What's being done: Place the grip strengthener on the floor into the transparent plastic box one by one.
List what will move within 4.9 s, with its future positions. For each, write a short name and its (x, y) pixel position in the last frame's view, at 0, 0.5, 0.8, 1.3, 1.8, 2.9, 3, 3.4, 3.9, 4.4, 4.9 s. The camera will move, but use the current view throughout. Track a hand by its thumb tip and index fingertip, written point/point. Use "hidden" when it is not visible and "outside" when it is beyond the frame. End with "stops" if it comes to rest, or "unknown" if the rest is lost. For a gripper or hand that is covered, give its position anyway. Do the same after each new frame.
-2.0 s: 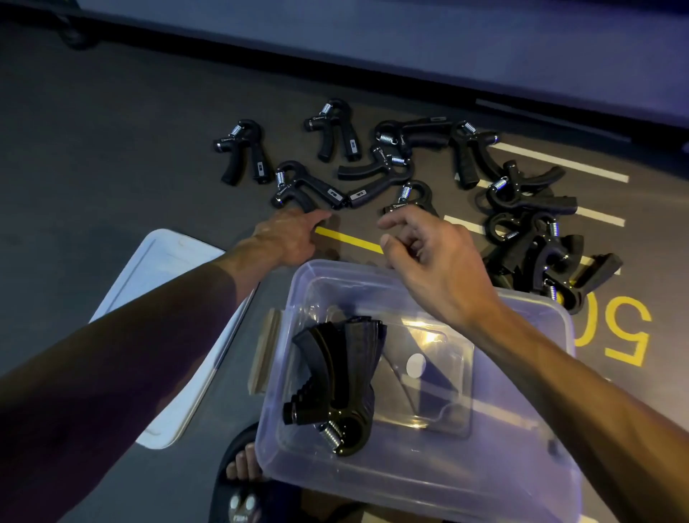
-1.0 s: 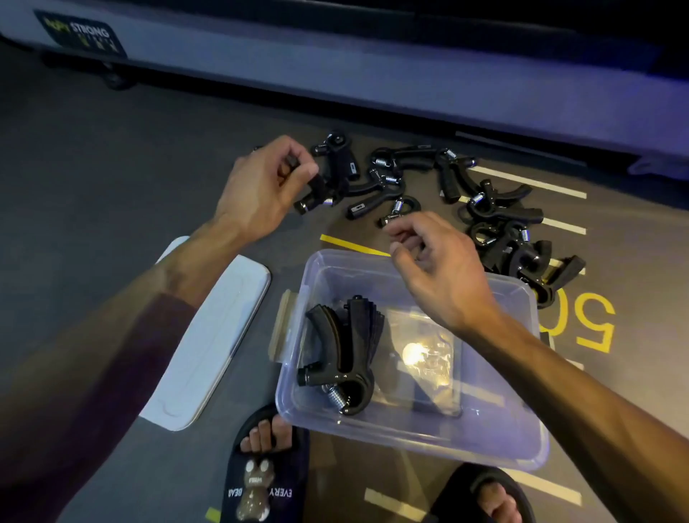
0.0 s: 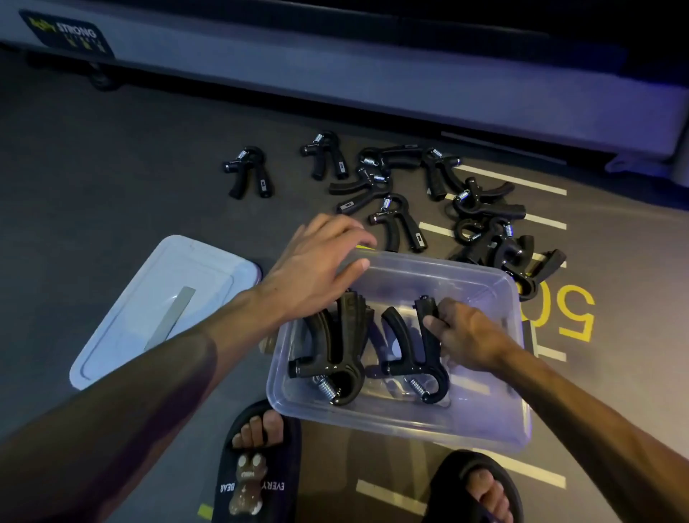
black grip strengthener: (416, 356) (396, 356) (395, 359) (392, 357) (385, 358) (392, 363) stops
black grip strengthener: (363, 188) (363, 188) (363, 188) (363, 188) (363, 188) (363, 188) (363, 188) (363, 188) (363, 188) (349, 190) (400, 223)
left hand: (365, 259)/(372, 243) (364, 257)/(371, 243) (364, 257)/(370, 244) (364, 256)/(369, 244) (363, 254)/(368, 245) (364, 255)/(369, 245) (364, 256)/(369, 245) (337, 218)/(347, 221) (345, 228)/(356, 215) (348, 180)/(353, 181) (412, 147)/(400, 160)
right hand: (426, 317)/(437, 324) (416, 330)/(418, 338) (415, 341)/(426, 345) (398, 377)/(393, 374) (386, 378)/(375, 366) (407, 351)/(414, 343) (410, 347)/(415, 344) (380, 270)/(380, 278) (400, 209)/(397, 215) (404, 203)/(399, 208) (406, 189)/(410, 174)

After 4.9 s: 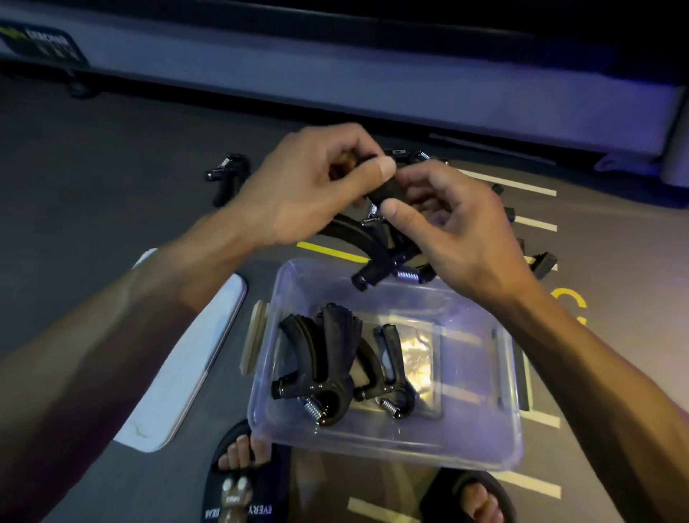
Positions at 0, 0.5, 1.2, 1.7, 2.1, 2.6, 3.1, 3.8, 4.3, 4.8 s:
black grip strengthener: (382, 237) (412, 365) (393, 373) (391, 374) stops
left hand: (388, 162)/(378, 175) (349, 235)/(351, 234) (338, 243)/(343, 248) (337, 244)/(342, 247) (337, 243)/(342, 249) (338, 243)/(343, 249) (337, 243)/(342, 249) (338, 244)/(342, 249) (338, 243)/(342, 249) (344, 232)/(349, 243)
right hand: (385, 205)/(389, 188) (411, 332)/(424, 332) (405, 347)/(406, 348) (397, 349)/(401, 345) (395, 349)/(403, 344) (393, 357)/(402, 346) (396, 363)/(405, 342) (390, 362)/(401, 343) (392, 367)/(406, 348) (394, 325)/(415, 321)

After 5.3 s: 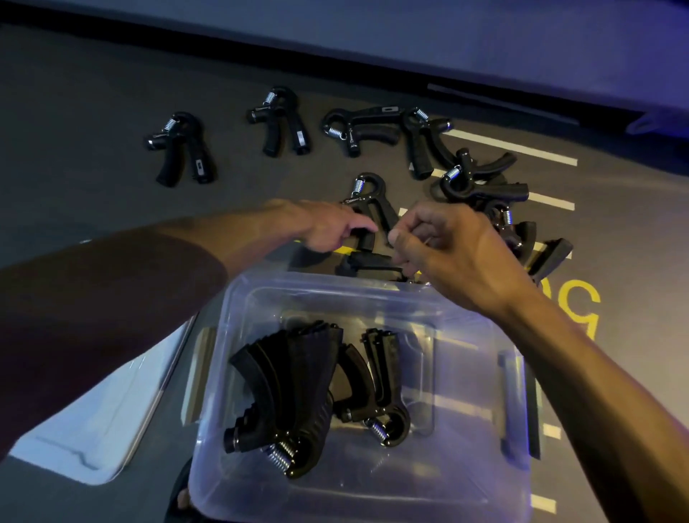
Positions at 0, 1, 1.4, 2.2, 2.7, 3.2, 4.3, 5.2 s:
black grip strengthener: (369, 207) (398, 233) (411, 387) (373, 399) (373, 396) (371, 398) (370, 396) (369, 404)
left hand: (339, 238)/(378, 230) (377, 149)/(366, 171) (323, 245)/(331, 242) (323, 272)/(328, 269) (323, 273)/(327, 270) (324, 273)/(328, 271) stops
right hand: (393, 235)/(398, 246) (433, 215)/(442, 181) (424, 331)/(428, 351) (388, 361)/(396, 370) (379, 397)/(399, 364) (374, 400)/(397, 374) (370, 404)/(390, 367) (377, 392)/(406, 385)

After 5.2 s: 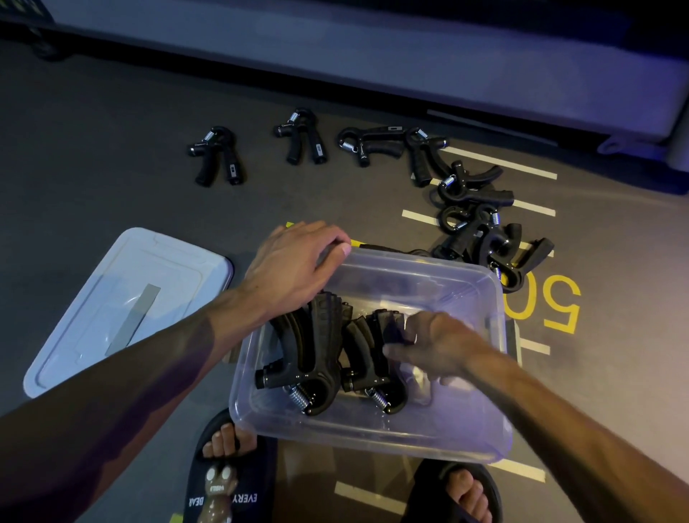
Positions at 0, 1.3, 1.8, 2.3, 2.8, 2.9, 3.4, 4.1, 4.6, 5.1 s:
black grip strengthener: (483, 234) (488, 216) (442, 238) (414, 282) (410, 356) (398, 368) (378, 366) stops
left hand: (345, 243)/(346, 247) (357, 229)/(354, 239) (433, 284)/(418, 217) (401, 298)/(403, 291) (344, 255)/(347, 243) (343, 259)/(346, 246) (342, 255)/(346, 242) stops
right hand: (383, 350)/(407, 349) (493, 185)/(493, 185) (484, 167)/(467, 186) (436, 227)/(442, 229) (413, 303)/(425, 306) (401, 317)/(410, 319) (388, 329)/(401, 324) (377, 341)/(395, 336) (378, 353)/(398, 359) (395, 306)/(414, 328)

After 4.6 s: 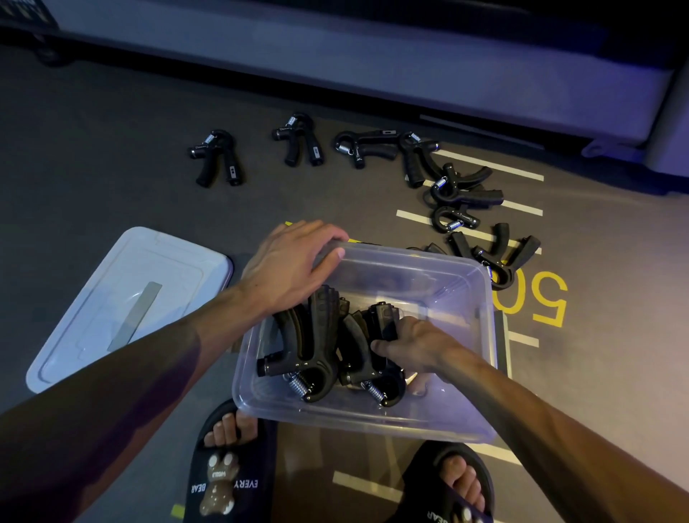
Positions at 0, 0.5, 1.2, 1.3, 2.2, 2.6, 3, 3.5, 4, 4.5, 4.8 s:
black grip strengthener: hidden hidden (393, 251) (393, 252) (414, 218) (412, 183) (392, 246) (395, 352) (374, 358) stops
left hand: (339, 248)/(343, 239) (339, 247)/(345, 236) (340, 245)/(349, 239) (339, 244)/(347, 238) (341, 245)/(351, 236) (360, 221)/(366, 221) (369, 268)/(370, 271) (340, 248)/(346, 245) (335, 253)/(342, 243) stops
right hand: (374, 344)/(393, 351) (390, 297)/(408, 318) (420, 248)/(412, 238) (416, 251)/(408, 239) (437, 215)/(446, 213) (445, 205)/(456, 202) (424, 232)/(427, 231) (404, 319)/(414, 332) (385, 335)/(401, 338) (377, 354)/(399, 366) (376, 357)/(398, 367)

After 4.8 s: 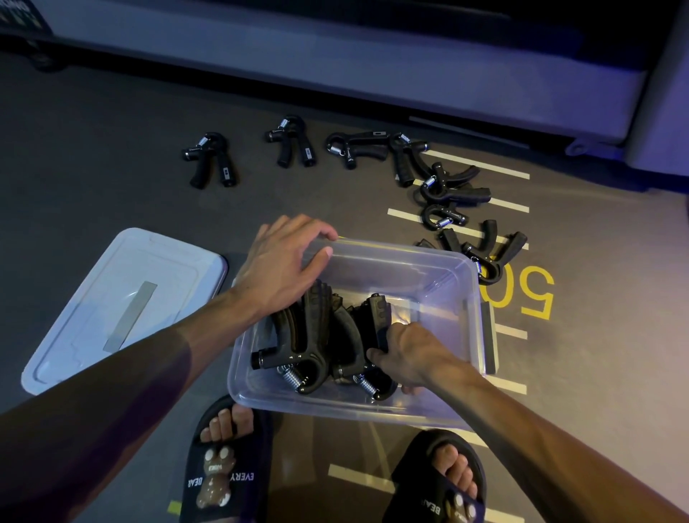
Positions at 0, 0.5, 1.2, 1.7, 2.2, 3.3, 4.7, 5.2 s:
black grip strengthener: (493, 253) (494, 253) (494, 252) (498, 254) (447, 201) (377, 322) (363, 344) (368, 345)
left hand: (327, 247)/(334, 238) (338, 237)/(347, 236) (356, 227)/(367, 231) (357, 225)/(368, 230) (362, 227)/(368, 233) (364, 268)/(357, 277) (348, 257)/(358, 233) (345, 246)/(358, 233)
right hand: (368, 349)/(390, 359) (435, 210)/(431, 225) (488, 276)/(502, 276) (494, 267)/(503, 276) (458, 240)/(476, 236) (397, 310)/(404, 328) (371, 337)/(393, 326) (457, 249)/(452, 258)

